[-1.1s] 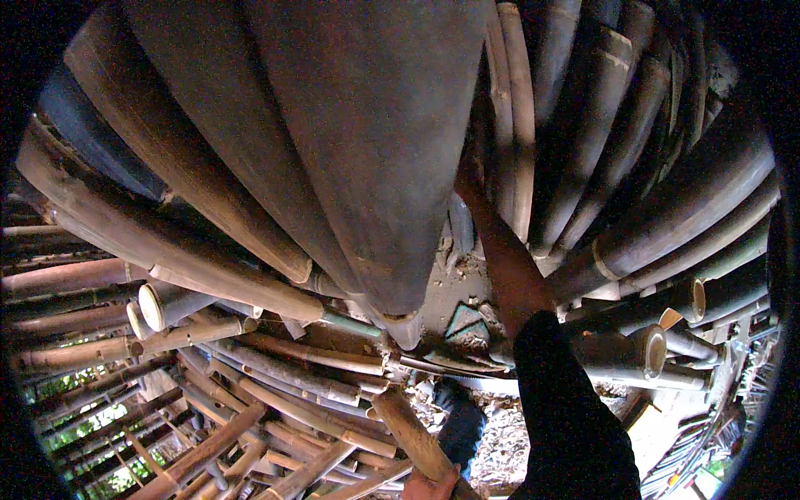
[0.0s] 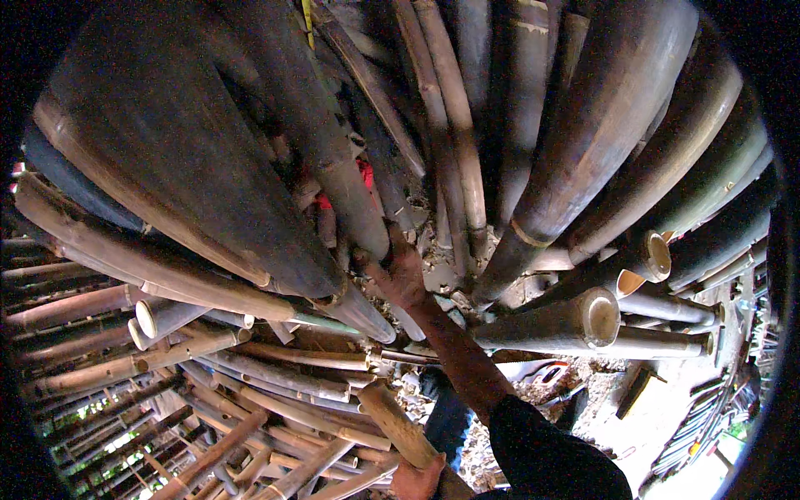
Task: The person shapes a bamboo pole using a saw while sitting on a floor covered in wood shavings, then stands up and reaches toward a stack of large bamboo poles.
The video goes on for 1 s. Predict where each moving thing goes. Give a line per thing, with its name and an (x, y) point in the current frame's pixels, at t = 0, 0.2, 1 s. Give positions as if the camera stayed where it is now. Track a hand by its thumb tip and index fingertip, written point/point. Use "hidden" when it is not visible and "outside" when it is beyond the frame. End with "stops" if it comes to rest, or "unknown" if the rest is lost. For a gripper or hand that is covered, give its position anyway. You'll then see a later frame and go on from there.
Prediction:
long gray-brown bamboo pole: (331, 162) (338, 143) (414, 92)
right hand: (359, 257)/(378, 225) (351, 198)/(381, 154) (388, 135)/(412, 93)

